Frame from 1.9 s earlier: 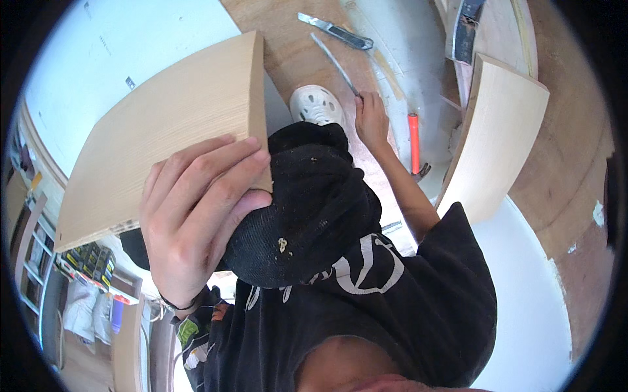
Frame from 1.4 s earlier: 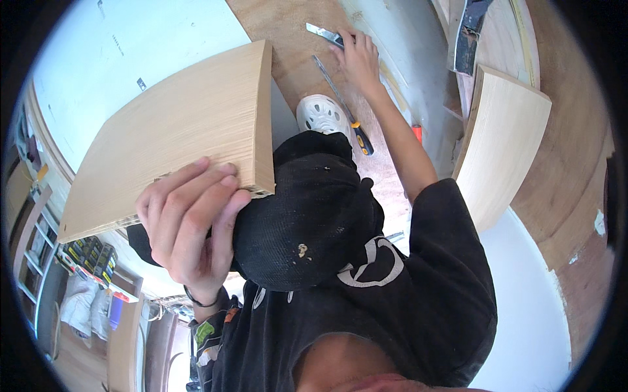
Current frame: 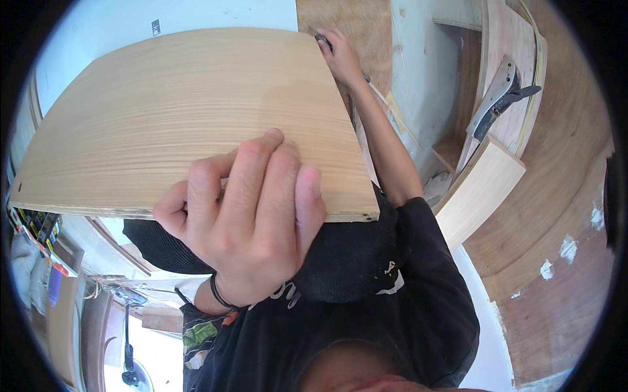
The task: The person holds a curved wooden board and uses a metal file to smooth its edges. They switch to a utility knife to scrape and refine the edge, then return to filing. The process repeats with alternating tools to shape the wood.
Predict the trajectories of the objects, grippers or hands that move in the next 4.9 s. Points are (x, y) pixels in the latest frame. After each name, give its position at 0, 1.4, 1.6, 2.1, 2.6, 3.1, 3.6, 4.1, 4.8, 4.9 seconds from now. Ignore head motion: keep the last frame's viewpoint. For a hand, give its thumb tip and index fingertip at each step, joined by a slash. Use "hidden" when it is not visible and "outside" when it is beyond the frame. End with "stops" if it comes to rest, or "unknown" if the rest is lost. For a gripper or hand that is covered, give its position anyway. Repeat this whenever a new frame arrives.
light wooden board: (201, 122) (269, 127) (272, 125) (283, 116) (291, 118) (287, 118) (287, 122) (286, 126) (258, 127) (256, 129)
utility knife: (323, 41) (362, 56) (371, 61) (367, 48) (366, 53) (363, 52) (376, 66) (395, 87) (443, 172) (443, 179)
left hand: (286, 159)/(282, 148) (279, 166)/(262, 148) (277, 171)/(257, 149) (273, 174)/(252, 152) (284, 175)/(254, 151) (277, 176)/(252, 151) (278, 171)/(256, 146) (275, 163)/(262, 141) (269, 142)/(270, 138) (271, 142)/(267, 139)
right hand: (318, 41)/(317, 30) (320, 38)/(315, 26) (321, 39)/(316, 29) (320, 30)/(312, 24) (316, 33)/(309, 23) (318, 33)/(311, 23) (319, 37)/(312, 25) (327, 46)/(320, 35) (334, 80)/(325, 61) (337, 85)/(328, 65)

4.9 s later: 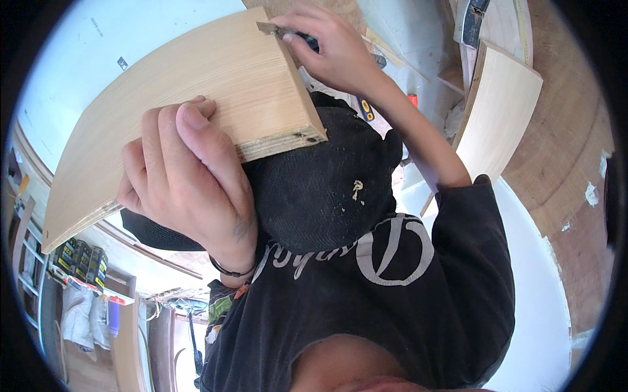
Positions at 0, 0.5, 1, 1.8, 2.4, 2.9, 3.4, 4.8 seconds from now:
light wooden board: (184, 103) (166, 120) (153, 135) (176, 120) (182, 115) (196, 108) (196, 100) (183, 115)
utility knife: (299, 36) (314, 59) (332, 81) (296, 50) (318, 83) (302, 55) (300, 78) (291, 41)
left hand: (192, 107)/(206, 107) (200, 101)/(202, 106) (197, 100)/(205, 105) (191, 117)/(202, 114) (185, 108)/(203, 113) (172, 112)/(193, 108) (162, 112)/(184, 107) (179, 112)/(200, 113)
right hand: (288, 37)/(273, 24) (305, 62)/(285, 45) (321, 89)/(293, 69) (289, 49)/(275, 32) (310, 89)/(283, 71) (299, 55)/(282, 40) (298, 79)/(276, 64) (289, 44)/(271, 30)

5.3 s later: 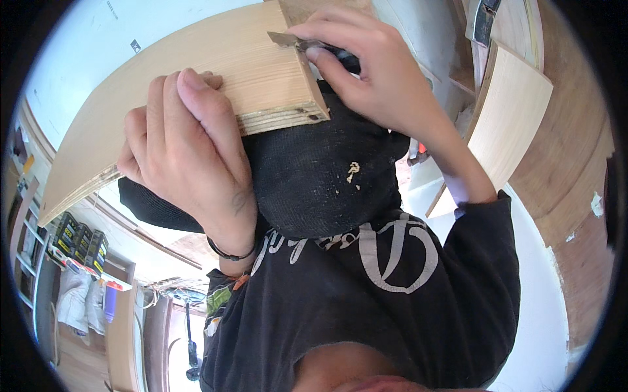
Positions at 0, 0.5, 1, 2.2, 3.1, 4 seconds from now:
light wooden board: (182, 90) (164, 99) (156, 86) (181, 51) (166, 87) (172, 91)
metal file with yellow and dark handle: (386, 107) (386, 107) (386, 107) (352, 59) (347, 102) (347, 100)
utility knife: (319, 49) (342, 85) outside outside stops
left hand: (197, 73)/(210, 82) (208, 74)/(203, 84) (209, 82)/(204, 89) (317, 144)/(301, 89) (345, 131)/(251, 111) (344, 141)/(259, 120)
right hand: (317, 50)/(294, 37) (339, 83)/(303, 66) (356, 1)/outside (355, 78)/(363, 67) (398, 121)/(383, 113) (394, 121)/(416, 122)

